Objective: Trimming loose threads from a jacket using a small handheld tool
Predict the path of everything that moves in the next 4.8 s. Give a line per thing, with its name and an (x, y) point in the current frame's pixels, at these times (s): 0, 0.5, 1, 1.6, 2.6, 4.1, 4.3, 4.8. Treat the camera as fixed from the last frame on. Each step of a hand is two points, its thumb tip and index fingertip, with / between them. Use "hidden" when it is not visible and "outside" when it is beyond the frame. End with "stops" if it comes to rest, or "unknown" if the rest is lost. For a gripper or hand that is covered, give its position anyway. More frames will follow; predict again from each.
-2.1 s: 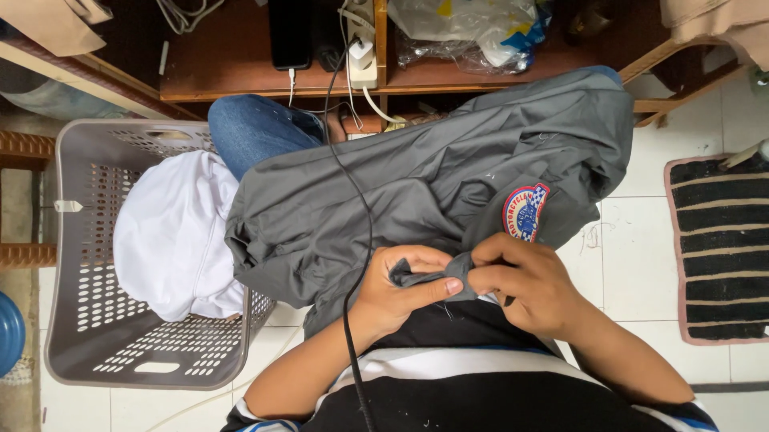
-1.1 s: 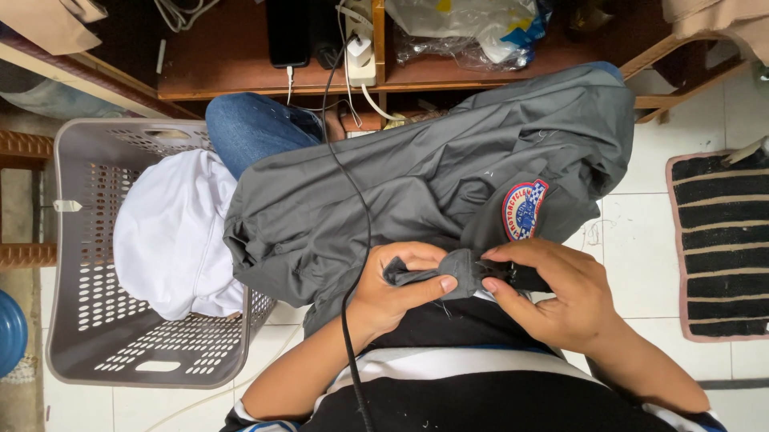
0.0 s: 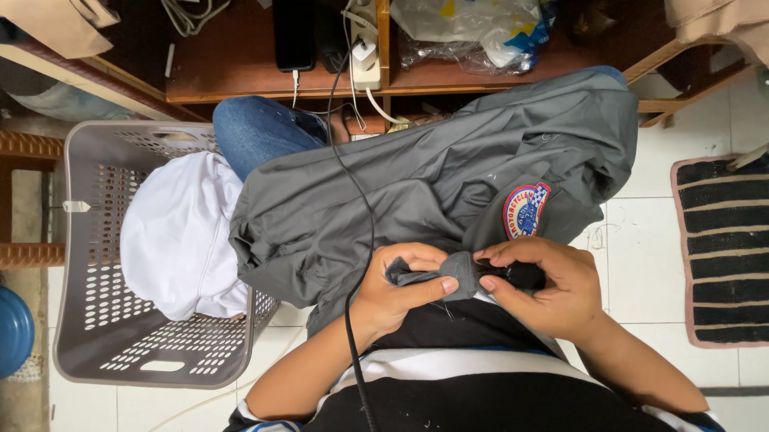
small black thread snips: (511, 272) (509, 262) (553, 253) (515, 264) hidden (513, 265) (566, 245) (521, 251)
left hand: (458, 287)/(451, 266) (460, 281)/(453, 262) (453, 283)/(452, 271) (446, 270)/(436, 232) (450, 267)/(437, 254) (448, 263)/(431, 252) (444, 263)/(430, 250) (451, 282)/(453, 241)
right hand: (481, 276)/(494, 264) (486, 269)/(501, 241) (550, 261)/(547, 235) (513, 269)/(485, 249) (477, 273)/(475, 275) (486, 245)/(480, 253) (585, 200)/(554, 223) (478, 255)/(482, 263)

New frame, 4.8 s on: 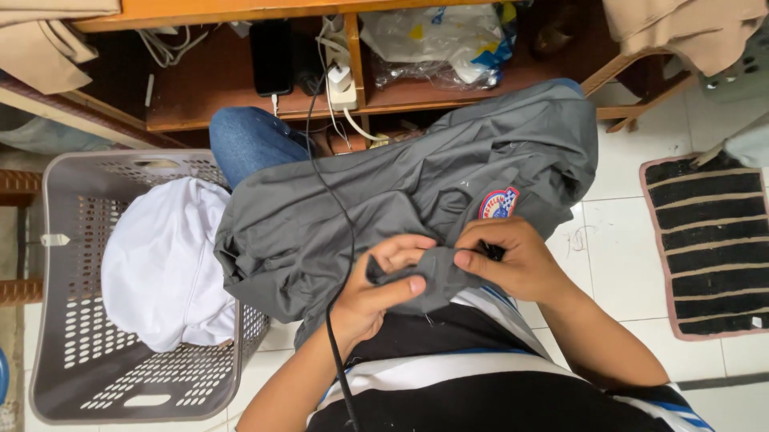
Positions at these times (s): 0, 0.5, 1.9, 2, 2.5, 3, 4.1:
small black thread snips: (490, 251) (497, 273) (505, 291) (512, 264) (504, 259) (509, 270) (508, 271)
left hand: (428, 285)/(429, 246) (430, 302)/(432, 292) (428, 295)/(432, 250) (412, 281)/(416, 240) (381, 259)/(383, 225) (432, 283)/(448, 278) (432, 280)/(437, 274)
right hand: (451, 257)/(456, 265) (456, 272)/(456, 263) (469, 295)/(464, 302) (476, 269)/(470, 255) (469, 264)/(471, 267) (477, 273)/(473, 278) (463, 263)/(469, 258)

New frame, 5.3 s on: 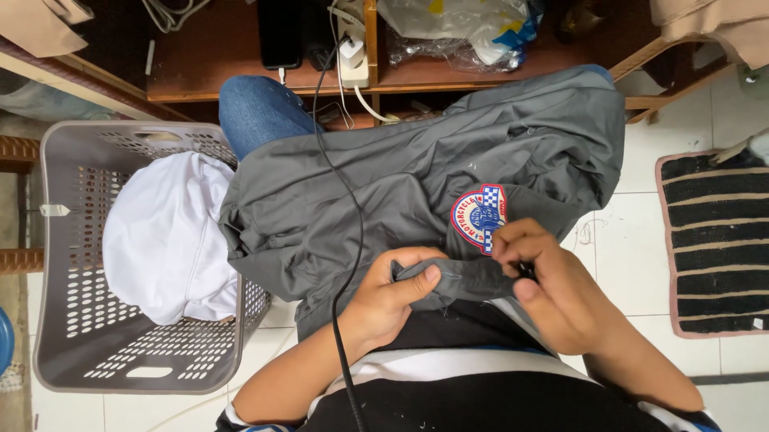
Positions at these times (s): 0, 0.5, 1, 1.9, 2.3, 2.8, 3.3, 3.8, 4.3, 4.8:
small black thread snips: (524, 269) (497, 271) (493, 273) (498, 281) (493, 276) (498, 280) (507, 277) (485, 278) (489, 276) (499, 280)
left hand: (441, 268)/(450, 264) (441, 261)/(451, 257) (442, 262)/(453, 258) (442, 266)/(453, 259) (442, 264)/(452, 256) (442, 266)/(453, 260) (437, 263)/(448, 260) (437, 264)/(447, 263) (453, 296)/(446, 279) (450, 286)/(456, 286)
right hand: (524, 282)/(504, 262) (470, 277)/(471, 263) (463, 273)/(461, 267) (465, 274)/(468, 265) (465, 272)/(466, 265) (470, 271)/(471, 262) (477, 271)/(480, 264) (464, 275)/(465, 268) (465, 272)/(464, 269) (467, 296)/(473, 277)

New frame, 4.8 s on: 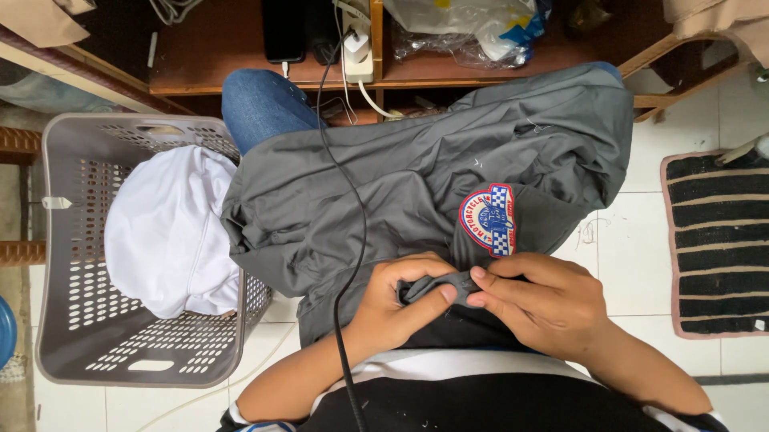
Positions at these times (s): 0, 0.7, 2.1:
small black thread snips: (505, 281) (512, 288) (507, 296)

